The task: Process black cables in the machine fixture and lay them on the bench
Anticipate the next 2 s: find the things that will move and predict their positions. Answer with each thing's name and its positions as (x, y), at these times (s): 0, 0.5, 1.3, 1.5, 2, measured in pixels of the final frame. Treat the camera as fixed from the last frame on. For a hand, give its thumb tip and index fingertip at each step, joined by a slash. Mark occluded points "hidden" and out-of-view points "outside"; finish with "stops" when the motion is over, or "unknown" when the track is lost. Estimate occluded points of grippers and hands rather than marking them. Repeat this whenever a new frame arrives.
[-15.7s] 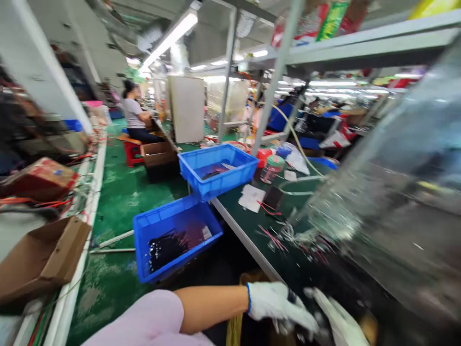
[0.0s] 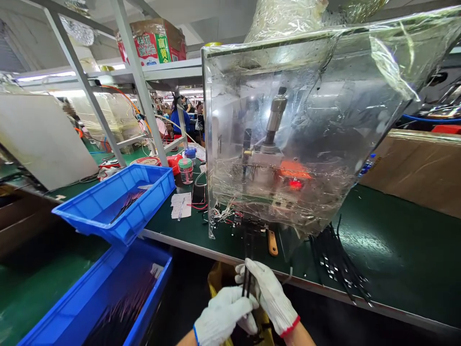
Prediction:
pair of black cables: (247, 274) (244, 265) (243, 264) (242, 266) (242, 262)
left hand: (253, 301)/(257, 308) (222, 298)/(226, 301) (219, 293)/(223, 297) (223, 271)/(231, 273) (234, 269)/(243, 279)
right hand: (245, 257)/(242, 267) (241, 239)/(241, 249) (242, 238)/(240, 247) (240, 242)/(238, 253) (295, 321)/(298, 337)

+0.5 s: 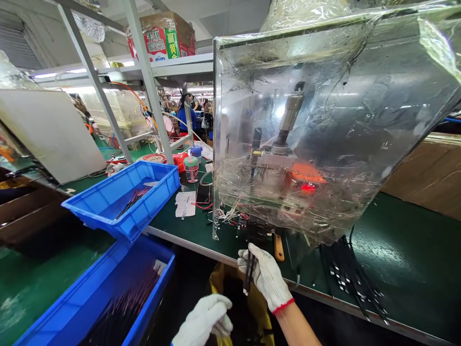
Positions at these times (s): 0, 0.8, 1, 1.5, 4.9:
pair of black cables: (249, 269) (248, 268) (246, 270) (247, 266) (221, 323)
left hand: (225, 302)/(229, 304) (222, 296)/(225, 300) (227, 274)/(235, 276) (238, 273)/(247, 283) (226, 332)/outside
right hand: (247, 243)/(246, 253) (247, 241)/(245, 250) (246, 246)/(243, 256) (301, 332)/outside (252, 285)/(248, 275)

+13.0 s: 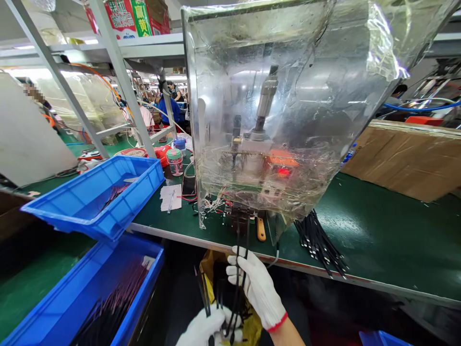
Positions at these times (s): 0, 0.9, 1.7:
pair of black cables: hidden (216, 296) (211, 312)
pair of black cables: (241, 269) (237, 254) (238, 249)
right hand: (236, 258)/(234, 250) (233, 231)/(230, 241) (234, 225)/(231, 236)

